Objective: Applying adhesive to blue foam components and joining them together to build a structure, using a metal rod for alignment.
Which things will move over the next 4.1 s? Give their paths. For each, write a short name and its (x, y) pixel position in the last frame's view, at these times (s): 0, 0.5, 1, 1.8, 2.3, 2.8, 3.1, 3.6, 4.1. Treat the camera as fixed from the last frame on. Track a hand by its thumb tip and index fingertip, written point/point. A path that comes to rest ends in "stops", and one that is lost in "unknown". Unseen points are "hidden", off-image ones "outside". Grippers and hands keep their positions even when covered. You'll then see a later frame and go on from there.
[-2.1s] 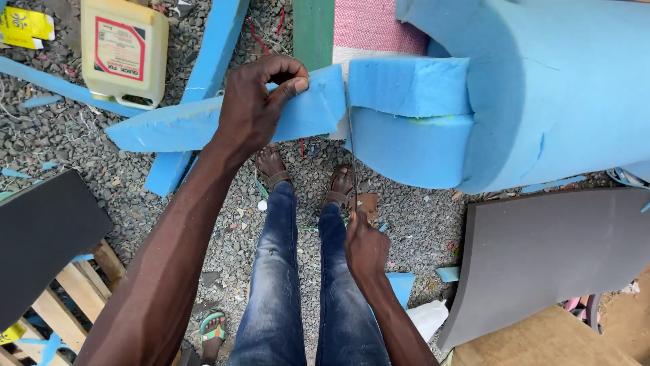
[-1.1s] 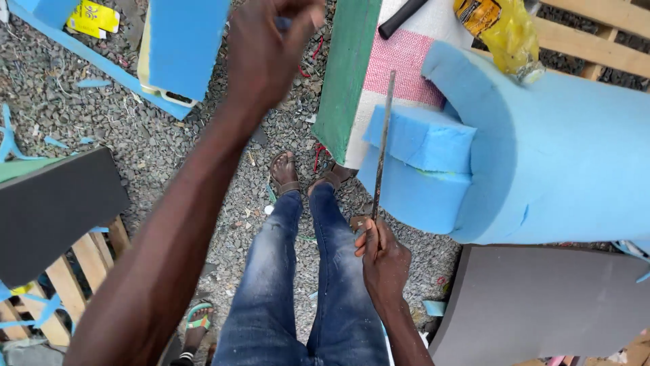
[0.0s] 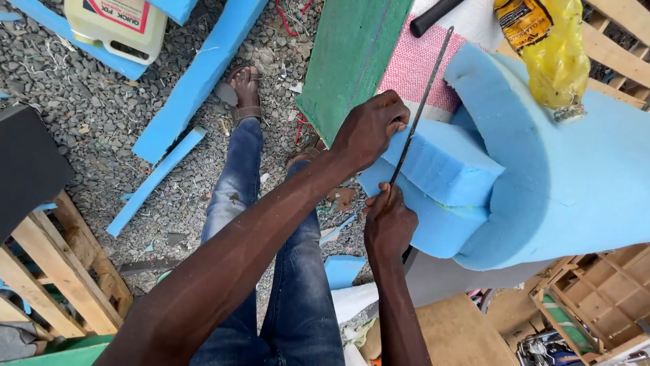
long metal saw blade: (421, 107) (410, 124) (392, 155) (380, 167) (514, 137) outside outside outside outside
small blue foam sliver: hidden (392, 143) (386, 144) (373, 142) hidden hidden hidden hidden hidden
left hand: (408, 117)/(405, 119) (404, 117)/(401, 123) (394, 117)/(393, 121) (360, 127)/(363, 125) (338, 101)/(327, 86) (474, 140)/(467, 134) (482, 130)/(482, 133) (505, 143)/(503, 149) (507, 176)/(497, 150)
right hand: (375, 196)/(383, 188) (364, 207)/(371, 196) (355, 233)/(360, 218) (358, 227)/(351, 241) (478, 231)/(458, 224) (608, 191)/(580, 200) (608, 192)/(576, 196) (618, 197)/(584, 195) (616, 197)/(584, 194)

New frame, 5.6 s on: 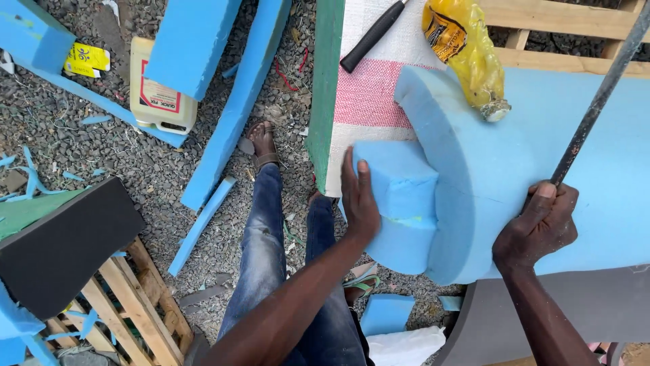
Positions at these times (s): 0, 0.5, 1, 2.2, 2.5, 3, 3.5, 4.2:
long metal saw blade: (601, 97) (600, 98) (598, 100) (606, 110) (610, 101) (562, 178) (585, 143) (620, 89)
left hand: (360, 166)/(351, 146) (345, 171)/(337, 150) (383, 141)/(384, 126) (419, 161)/(420, 163) (299, 137)/(300, 138) (138, 178)/(49, 133) (139, 171)/(141, 147) (179, 137)/(141, 100)

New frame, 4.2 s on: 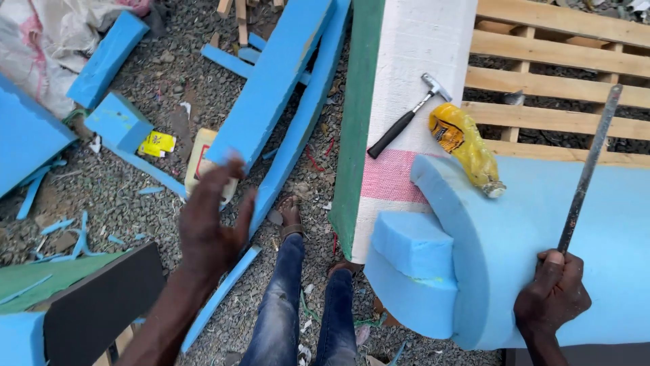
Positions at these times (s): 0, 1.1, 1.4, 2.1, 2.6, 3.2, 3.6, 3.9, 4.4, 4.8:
long metal saw blade: (590, 168) (582, 177) (582, 169) (583, 169) (585, 164) (585, 165) (575, 147) (578, 150) (580, 155) (580, 158)
left hand: (255, 191)/(240, 165) (374, 189)/(396, 185) (379, 188)/(399, 185) (394, 199)/(395, 193) (380, 202)/(381, 196) (390, 203)/(380, 202) (384, 203)/(375, 200) (344, 189)/(360, 186) (363, 182)/(384, 189) (380, 182)/(384, 194)
right hand: (561, 256)/(544, 257) (561, 248)/(537, 252) (561, 247)/(537, 250) (563, 245)/(539, 249) (565, 245)/(541, 249) (566, 239)/(543, 244) (557, 241)/(538, 249) (555, 242)/(544, 255) (555, 243)/(544, 259) (553, 244)/(544, 263)

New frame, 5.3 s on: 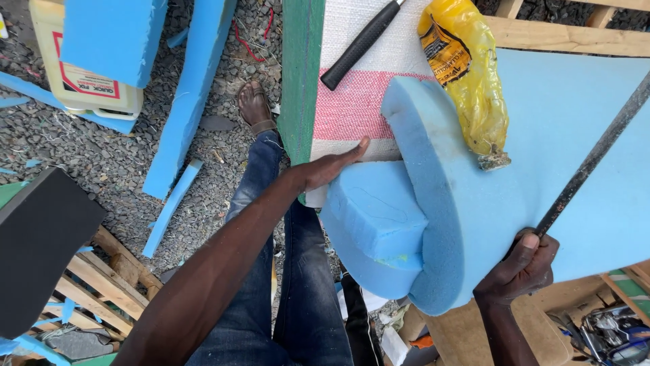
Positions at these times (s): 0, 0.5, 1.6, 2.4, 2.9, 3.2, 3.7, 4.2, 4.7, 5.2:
long metal saw blade: (596, 153) (580, 176) (592, 130) (478, 48) (472, 41) (469, 40) (531, 28) (643, 129) (602, 117) (599, 109)
large curved blue foam sheet: (548, 178) (548, 178) (548, 178) (531, 181) (519, 179) (513, 178) (519, 182) (520, 173) (530, 173) (539, 174)
left hand: (364, 142)/(370, 140) (378, 145)/(391, 161) (435, 150)/(429, 120) (457, 124)/(447, 103) (428, 126)/(426, 115) (418, 135)/(419, 133) (424, 135)/(421, 124) (427, 133)/(433, 113) (429, 137)/(435, 117) (370, 126)/(374, 110)
right hand: (538, 237)/(517, 246) (538, 238)/(517, 246) (529, 241)/(505, 242) (474, 75)/(459, 88) (453, 99)/(436, 99) (444, 105)/(435, 103) (512, 62)/(511, 83) (592, 196)/(553, 186) (585, 186)/(550, 191) (582, 188)/(546, 179)

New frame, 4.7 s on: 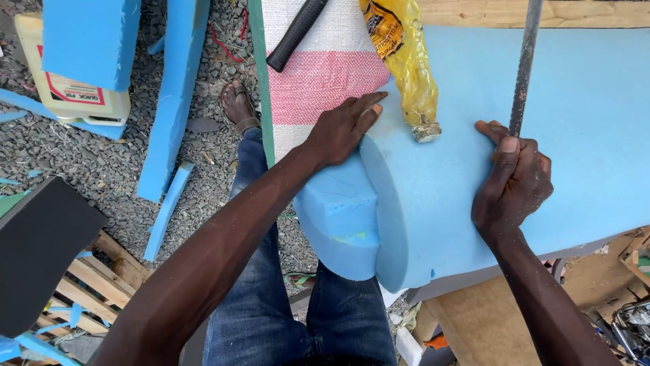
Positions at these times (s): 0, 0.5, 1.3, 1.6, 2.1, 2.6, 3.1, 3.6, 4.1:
long metal saw blade: (525, 66) (519, 57) (512, 23) (503, 52) (517, 17) (521, 24) (513, 12) (517, 30) (523, 27)
left hand: (376, 110)/(386, 92) (299, 96)/(310, 83) (255, 152)/(295, 130) (285, 157)/(301, 136) (288, 178)/(269, 148) (303, 170)/(287, 141) (275, 180)/(273, 153) (285, 185)/(274, 158) (512, 287)/(499, 234)
right hand: (516, 140)/(490, 151) (510, 140)/(484, 139) (502, 139)/(488, 153) (497, 141)/(482, 156) (506, 144)/(487, 159) (509, 142)/(483, 144) (504, 139)/(485, 156) (510, 147)/(481, 137) (513, 148)/(491, 137)

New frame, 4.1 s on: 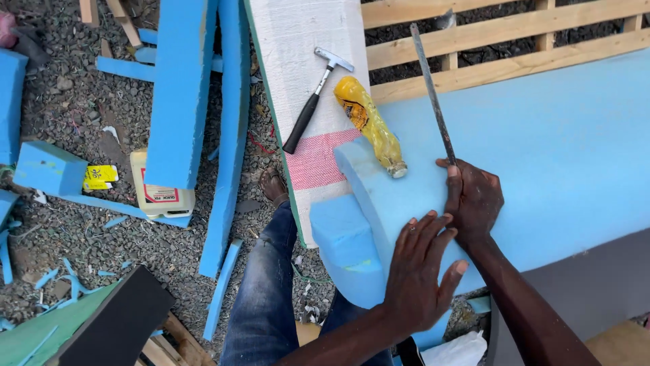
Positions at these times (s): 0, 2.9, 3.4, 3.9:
long thick blue foam block: (181, 86) (236, 140) (260, 141) (255, 138)
left hand: (462, 262)/(457, 231) (221, 141)/(200, 147) (238, 136)/(226, 144) (228, 130)/(222, 135)

